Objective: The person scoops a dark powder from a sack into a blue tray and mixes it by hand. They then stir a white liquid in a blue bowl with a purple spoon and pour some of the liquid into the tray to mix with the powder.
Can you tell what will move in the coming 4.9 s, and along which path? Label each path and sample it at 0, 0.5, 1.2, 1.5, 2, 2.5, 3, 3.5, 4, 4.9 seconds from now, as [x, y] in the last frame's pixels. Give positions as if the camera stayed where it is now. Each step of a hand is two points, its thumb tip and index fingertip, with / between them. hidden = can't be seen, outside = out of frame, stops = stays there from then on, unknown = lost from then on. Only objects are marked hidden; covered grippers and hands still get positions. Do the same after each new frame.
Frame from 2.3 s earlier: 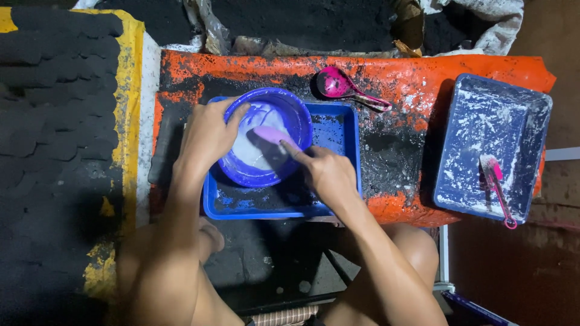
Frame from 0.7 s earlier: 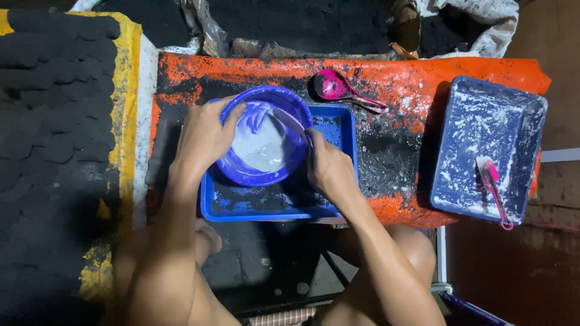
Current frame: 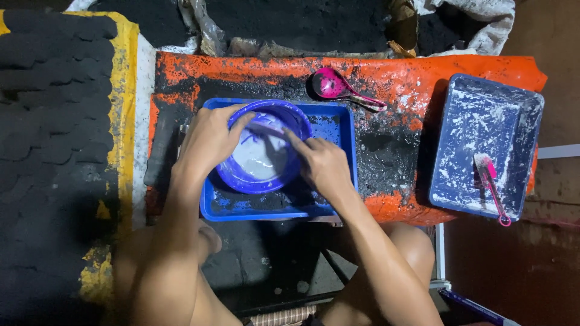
round blue bowl: [263, 147] [265, 149] [259, 137] [265, 139] [263, 130] [270, 128] [267, 140] [271, 144] [270, 142] [273, 147]
light purple plastic spoon: [283, 135] [264, 152] [269, 161] [276, 146] [283, 140] [315, 123] [308, 130] [309, 137] [295, 152] [286, 148]
left hand: [245, 111]/[250, 108] [249, 114]/[253, 109] [241, 102]/[242, 102] [247, 106]/[250, 105] [236, 98]/[242, 97] [239, 98]/[243, 105] [248, 106]/[251, 109] [250, 109]/[255, 110] [251, 107]/[251, 106] [254, 113]/[254, 114]
right hand: [306, 154]/[289, 135] [292, 168]/[268, 150] [289, 186]/[268, 167] [297, 171]/[274, 153] [306, 166]/[291, 145] [325, 147]/[321, 120] [319, 151]/[310, 120] [322, 156]/[312, 129] [316, 165]/[300, 147] [310, 160]/[292, 147]

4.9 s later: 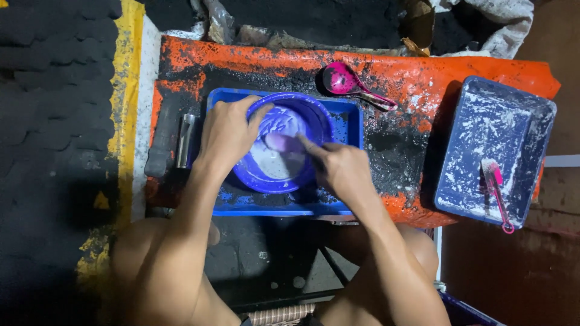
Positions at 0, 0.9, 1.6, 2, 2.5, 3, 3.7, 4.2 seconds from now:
round blue bowl: [282, 143] [280, 135] [287, 140] [285, 129] [287, 137] [272, 134] [282, 116] [297, 132]
light purple plastic spoon: [295, 145] [314, 137] [291, 137] [297, 154] [315, 129] [283, 163] [324, 131] [305, 132]
left hand: [264, 107]/[263, 108] [257, 100]/[261, 98] [268, 107]/[262, 104] [255, 100]/[245, 97] [262, 108]/[251, 102] [244, 103]/[233, 98] [250, 93]/[227, 81] [265, 107]/[275, 84]
right hand: [318, 159]/[301, 144] [331, 157]/[317, 130] [306, 164]/[297, 133] [316, 171]/[303, 161] [327, 156]/[324, 122] [305, 179]/[287, 161] [329, 151]/[331, 120] [316, 160]/[309, 131]

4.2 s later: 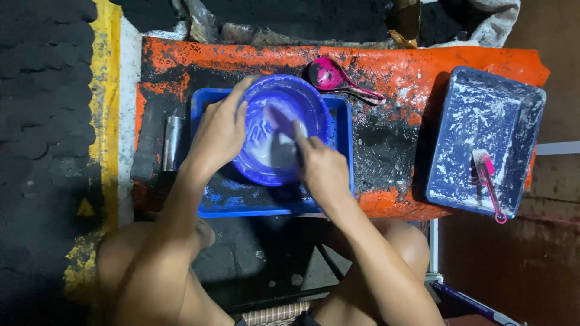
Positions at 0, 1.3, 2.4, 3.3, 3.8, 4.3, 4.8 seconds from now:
round blue bowl: [280, 130] [261, 119] [267, 125] [261, 121] [269, 131] [261, 132] [261, 128]
light purple plastic spoon: [291, 129] [287, 139] [305, 132] [281, 146] [301, 127] [272, 142] [271, 130]
left hand: [244, 107]/[255, 82] [220, 94]/[232, 67] [233, 99]/[236, 69] [225, 96]/[227, 64] [232, 105]/[244, 80] [229, 105]/[242, 81] [230, 99]/[233, 70]
right hand: [303, 157]/[295, 128] [310, 159]/[293, 137] [313, 152]/[311, 120] [299, 181]/[284, 140] [312, 148]/[307, 118] [291, 170]/[282, 149] [299, 159]/[282, 122]

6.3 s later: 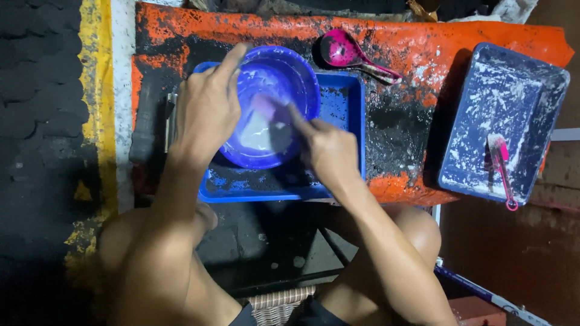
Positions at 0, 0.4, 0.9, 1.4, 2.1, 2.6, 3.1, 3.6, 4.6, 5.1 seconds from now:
round blue bowl: [266, 108] [262, 107] [271, 104] [267, 110] [202, 53] [227, 69] [210, 61] [192, 50] [196, 53] [198, 54]
light purple plastic spoon: [280, 114] [280, 140] [310, 93] [300, 97] [413, 96] [376, 88] [385, 96] [396, 108] [383, 115] [383, 115]
left hand: [235, 74]/[243, 44] [231, 74]/[239, 40] [230, 67]/[234, 35] [228, 76]/[239, 45] [130, 31]/outside [173, 41]/[161, 13] [150, 37]/[140, 12] [120, 32]/[117, 7] [130, 30]/[126, 8] [134, 28]/[129, 6]
right hand: [313, 147]/[292, 104] [292, 170]/[286, 127] [319, 121]/[321, 94] [319, 121]/[304, 96] [414, 90]/[419, 89] [374, 96]/[388, 80] [385, 100]/[390, 98] [397, 108]/[409, 103] [343, 117]/[352, 95] [266, 159]/[265, 130]

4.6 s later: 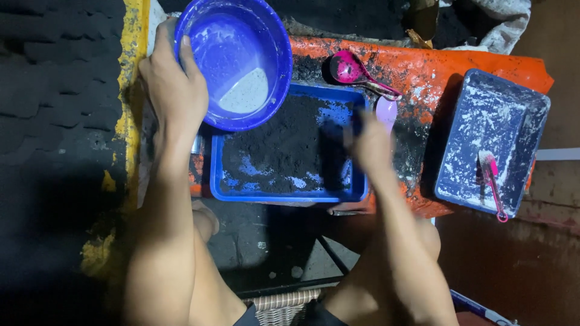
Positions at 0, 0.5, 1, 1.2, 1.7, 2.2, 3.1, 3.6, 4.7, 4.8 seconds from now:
round blue bowl: [232, 62] [234, 64] [236, 64] [235, 65] [237, 66] [236, 66] [293, 102] [302, 104] [283, 86] [293, 89]
left hand: [181, 39]/[178, 21] [185, 38]/[182, 20] [188, 37]/[185, 20] [184, 39]/[181, 21] [191, 40]/[187, 20] [190, 38]/[185, 22] [266, 80]/[270, 62] [277, 86]/[282, 70] [242, 63]/[243, 56] [258, 66]/[257, 58]
right hand: [350, 127]/[359, 108] [277, 163]/[278, 136] [297, 158]/[285, 142] [308, 152]/[297, 137] [293, 151]/[288, 132] [271, 163]/[271, 136] [340, 136]/[344, 120] [344, 133]/[352, 111] [338, 108]/[331, 113] [345, 109]/[348, 128]

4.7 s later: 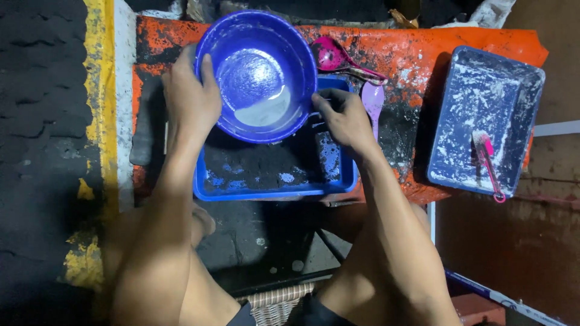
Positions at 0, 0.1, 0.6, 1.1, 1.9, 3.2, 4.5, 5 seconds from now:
round blue bowl: [256, 77] [267, 79] [404, 82] [413, 118] [412, 108] stops
left hand: [205, 55]/[208, 48] [222, 57]/[222, 48] [238, 91]/[236, 89] [236, 154]/[233, 151] [254, 149]/[222, 134] [275, 118]/[268, 95] [242, 111]/[239, 114] [244, 90]/[239, 95]
right hand: [313, 95]/[307, 101] [322, 96]/[326, 115] [427, 124]/[420, 134] [427, 154]/[422, 164] [299, 153]/[322, 131] [301, 111]/[302, 92] [251, 165]/[251, 131] [237, 184]/[228, 161]

